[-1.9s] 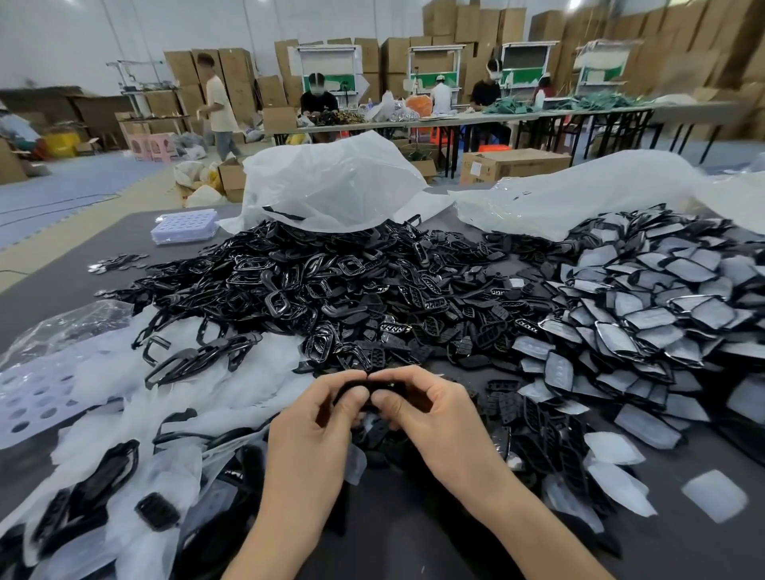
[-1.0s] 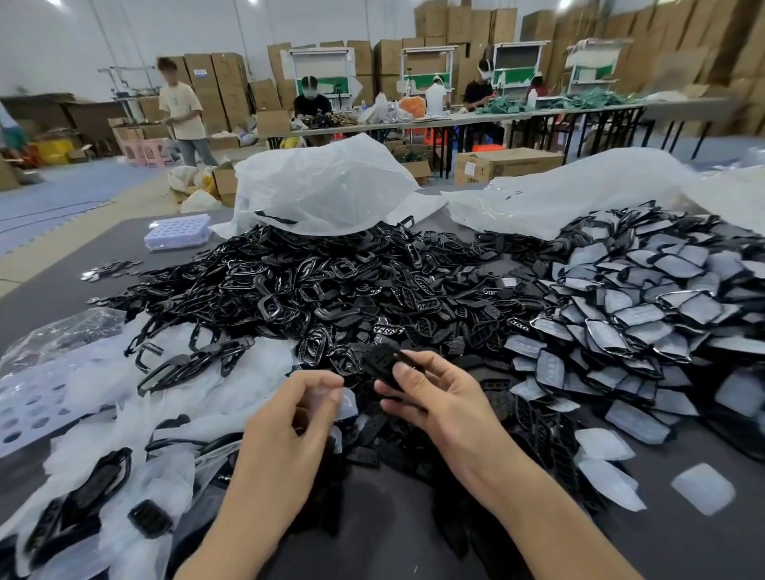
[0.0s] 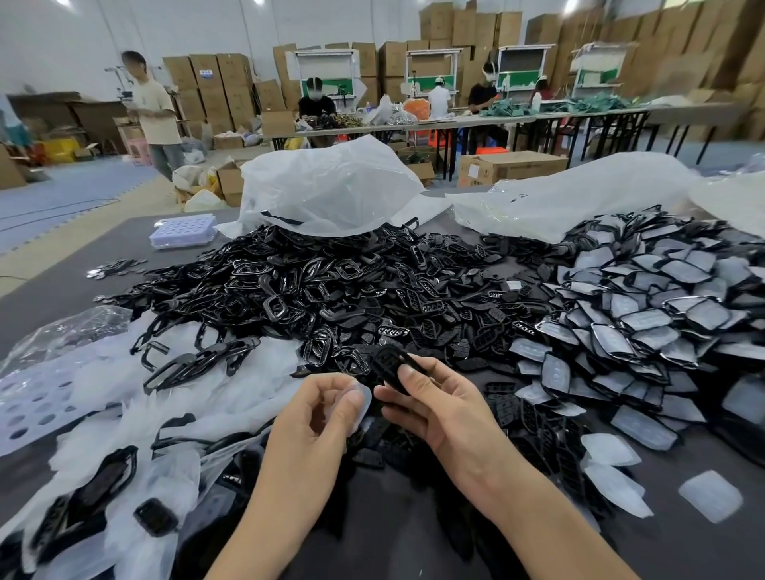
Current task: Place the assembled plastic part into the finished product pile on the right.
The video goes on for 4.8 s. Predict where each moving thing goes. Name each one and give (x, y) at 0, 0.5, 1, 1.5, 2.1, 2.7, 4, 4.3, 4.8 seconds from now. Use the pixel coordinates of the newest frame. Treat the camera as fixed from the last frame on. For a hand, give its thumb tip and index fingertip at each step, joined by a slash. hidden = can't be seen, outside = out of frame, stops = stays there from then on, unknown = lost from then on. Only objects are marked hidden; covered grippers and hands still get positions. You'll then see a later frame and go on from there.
black plastic buckle: (393, 366) (389, 367) (384, 371) (381, 388) (374, 392) (378, 391) (389, 410) (394, 416) (411, 400)
translucent plastic cover film: (359, 404) (361, 413) (375, 404) (365, 398) (368, 393) (372, 392) (385, 412) (393, 420) (409, 401)
left hand: (359, 393)/(363, 391) (358, 395)/(359, 401) (359, 401)/(363, 384) (350, 393)/(347, 391) (348, 390)/(361, 385) (349, 393)/(367, 382) (367, 410)/(392, 391) (371, 410)/(390, 381) (402, 460)/(435, 430)
right hand: (399, 368)/(390, 361) (394, 372)/(388, 366) (389, 382)/(391, 376) (370, 395)/(375, 389) (380, 387)/(371, 374) (385, 383)/(377, 374) (373, 400)/(380, 402) (380, 395)/(399, 402) (396, 380)/(423, 393)

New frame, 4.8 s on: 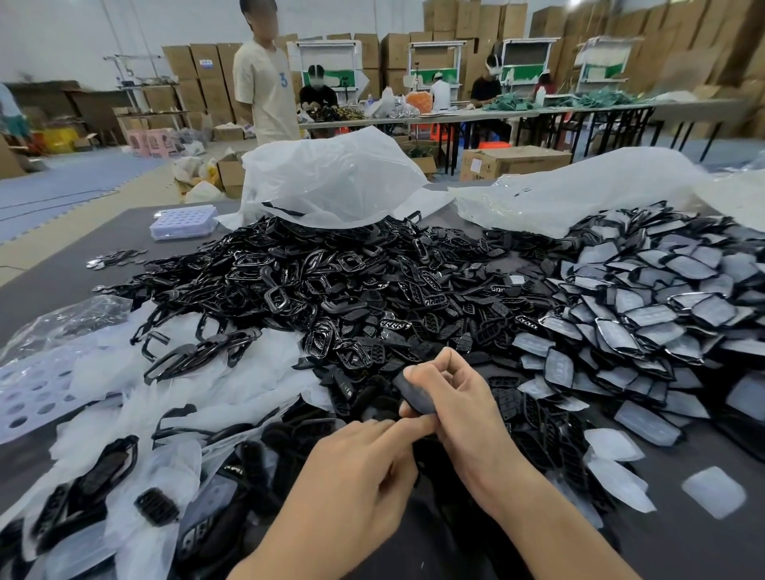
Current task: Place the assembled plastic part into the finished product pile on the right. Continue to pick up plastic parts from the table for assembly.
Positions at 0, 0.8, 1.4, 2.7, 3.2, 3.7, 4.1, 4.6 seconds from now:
black plastic buckle: (416, 392) (381, 393) (385, 389) hidden hidden hidden hidden hidden
translucent plastic cover film: (415, 393) (377, 395) (378, 390) hidden hidden hidden hidden hidden
left hand: (407, 452)/(440, 423) (368, 391)/(375, 388) (364, 388)/(371, 387) (393, 438)/(373, 392) (364, 423)/(361, 398) (338, 377)/(334, 362) (311, 365)/(311, 371) (316, 377)/(335, 352)
right hand: (401, 373)/(429, 386) (377, 383)/(368, 381) (384, 384)/(392, 384) (412, 371)/(427, 323) (397, 396)/(397, 367) (388, 344)/(399, 315) (368, 354)/(365, 344) (401, 371)/(389, 368)

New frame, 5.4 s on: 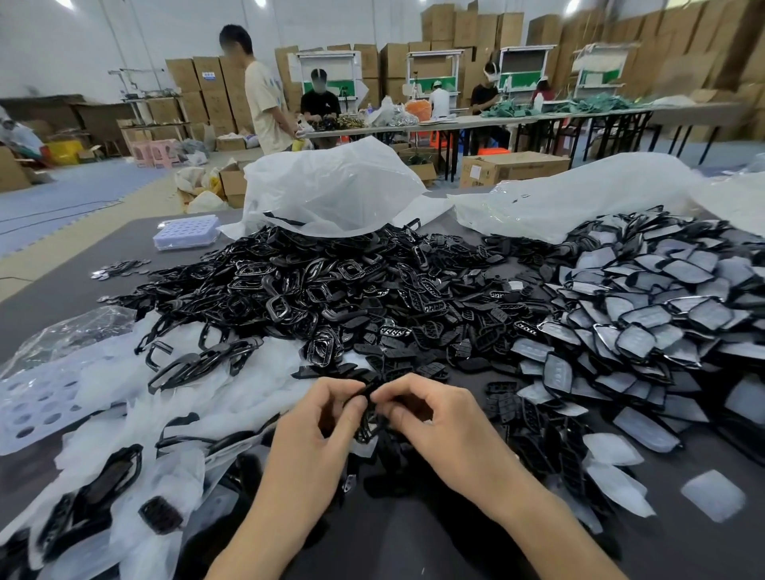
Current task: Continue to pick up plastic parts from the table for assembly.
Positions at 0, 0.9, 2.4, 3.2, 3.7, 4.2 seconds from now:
black plastic buckle: (371, 413) (386, 391) (382, 375) (389, 376) (377, 383) (378, 389)
translucent plastic cover film: hidden (366, 446) (361, 405) (382, 404) (365, 397) (372, 390)
left hand: (362, 400)/(367, 388) (368, 399)/(372, 395) (364, 404)/(363, 373) (363, 399)/(374, 386) (354, 392)/(346, 379) (350, 396)/(360, 382)
right hand: (383, 407)/(369, 396) (393, 373)/(360, 374) (393, 372)/(375, 366) (388, 383)/(393, 372) (377, 387)/(375, 381) (382, 385)/(377, 372)

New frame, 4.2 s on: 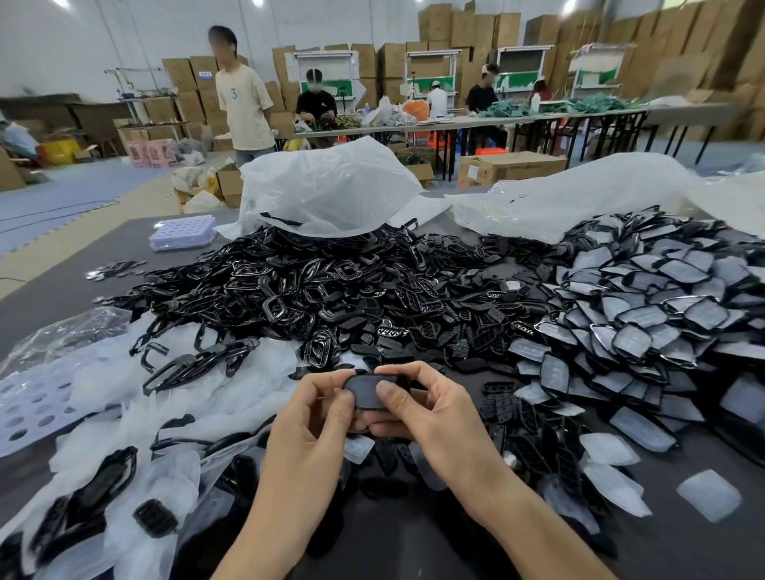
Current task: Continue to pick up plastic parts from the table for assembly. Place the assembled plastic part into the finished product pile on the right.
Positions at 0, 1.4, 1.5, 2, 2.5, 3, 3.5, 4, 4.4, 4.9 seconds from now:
black plastic buckle: (374, 390) (410, 409) (409, 399) (405, 400) (376, 394) (389, 374) hidden hidden hidden hidden
translucent plastic cover film: (368, 391) (410, 414) (408, 403) (406, 403) (370, 395) (386, 374) hidden hidden hidden hidden
translucent plastic cover film: (357, 448) (357, 448) (357, 448) (357, 448) (357, 448) (357, 448) (357, 439) (357, 432) (321, 396) (311, 404)
left hand: (347, 397)/(356, 383) (377, 421)/(399, 402) (386, 435)/(413, 411) (367, 409)/(387, 387) (345, 396)/(355, 393) (342, 397)/(355, 379) (414, 481)/(406, 429) (355, 439)/(350, 404) (327, 397)/(316, 371) (329, 389)/(316, 422)
right hand: (379, 386)/(374, 373) (390, 383)/(413, 391) (398, 380)/(421, 391) (390, 382)/(411, 391) (380, 386)/(366, 376) (406, 370)/(401, 367) (483, 329)/(495, 294) (385, 399)/(385, 367) (324, 336)/(334, 320) (368, 355)/(370, 376)

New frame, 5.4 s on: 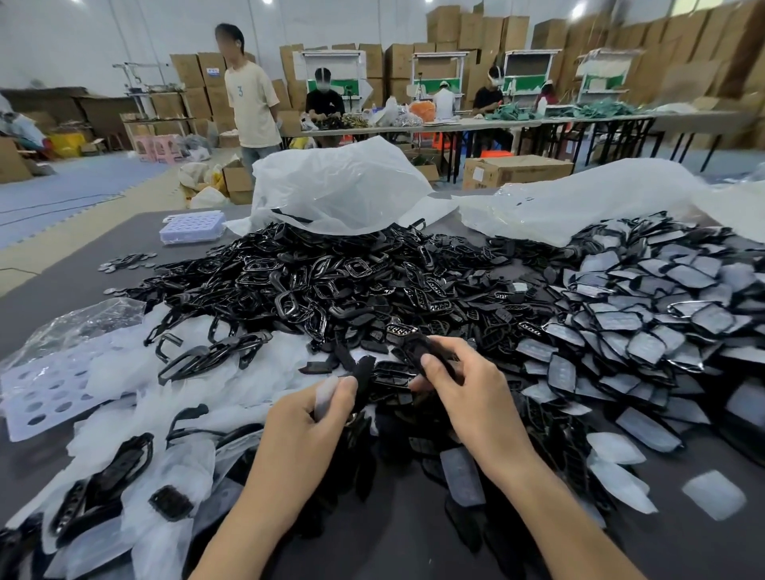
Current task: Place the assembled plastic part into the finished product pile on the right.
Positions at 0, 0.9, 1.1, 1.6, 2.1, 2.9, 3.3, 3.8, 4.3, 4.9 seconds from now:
black plastic buckle: (424, 355) (432, 359) (419, 360) (376, 384) (377, 391) (383, 388) (404, 371) (412, 362) (396, 371) (380, 386)
translucent plastic cover film: (326, 396) hidden hidden (368, 443) (368, 443) (368, 443) (377, 444) (388, 400) (395, 401) (377, 388)
left hand: (352, 381)/(306, 416) (354, 389)/(357, 380) (356, 386)/(361, 376) (354, 381)/(359, 377) (364, 387)/(382, 370) (365, 393)/(375, 375) (382, 438)/(378, 420) (367, 399)/(382, 381) (377, 399)/(388, 392) (361, 388)/(355, 375)
right hand: (424, 353)/(418, 335) (435, 347)/(422, 322) (429, 349)/(407, 339) (393, 364)/(360, 364) (383, 376)/(356, 364) (379, 391)/(366, 381) (413, 365)/(407, 361) (417, 359)/(414, 349) (400, 372)/(397, 361) (389, 368)/(372, 367)

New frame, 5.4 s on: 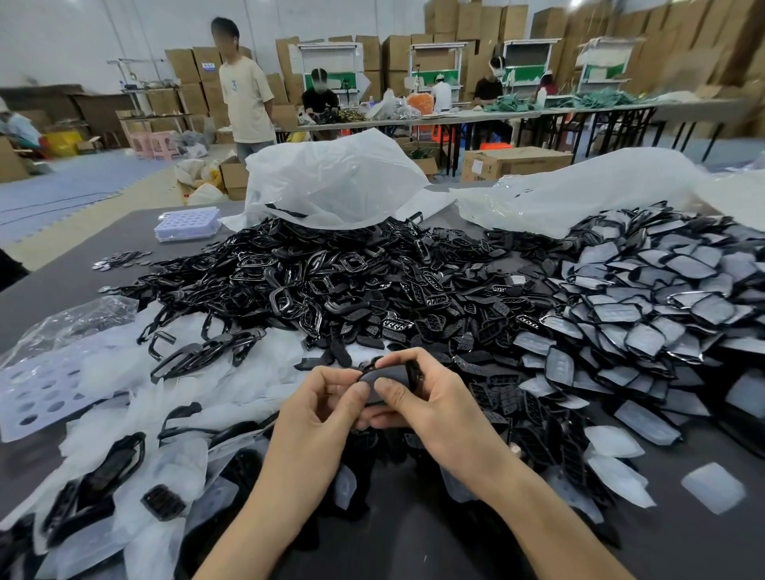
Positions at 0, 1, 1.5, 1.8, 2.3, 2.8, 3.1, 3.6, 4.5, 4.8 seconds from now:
black plastic buckle: (391, 381) (382, 381) (384, 381) (394, 387) (399, 409) (414, 383) (410, 388) (377, 381) hidden hidden
translucent plastic cover film: (385, 383) (376, 382) (378, 382) (390, 388) (397, 412) (413, 385) (410, 391) (372, 381) hidden hidden
left hand: (364, 388)/(365, 386) (354, 388)/(369, 379) (363, 389)/(377, 377) (366, 394)/(388, 377) (373, 393)/(393, 370) (403, 449)/(440, 410) (368, 402)/(393, 385) (352, 383)/(365, 384) (398, 425)/(396, 395) (381, 439)/(368, 401)
right hand: (377, 382)/(374, 369) (383, 372)/(368, 370) (384, 371)/(365, 370) (372, 379)/(373, 377) (379, 390)/(401, 396) (402, 364)/(428, 377) (396, 368)/(426, 380) (375, 378)/(364, 364) (595, 303)/(644, 303) (396, 386)/(393, 346)

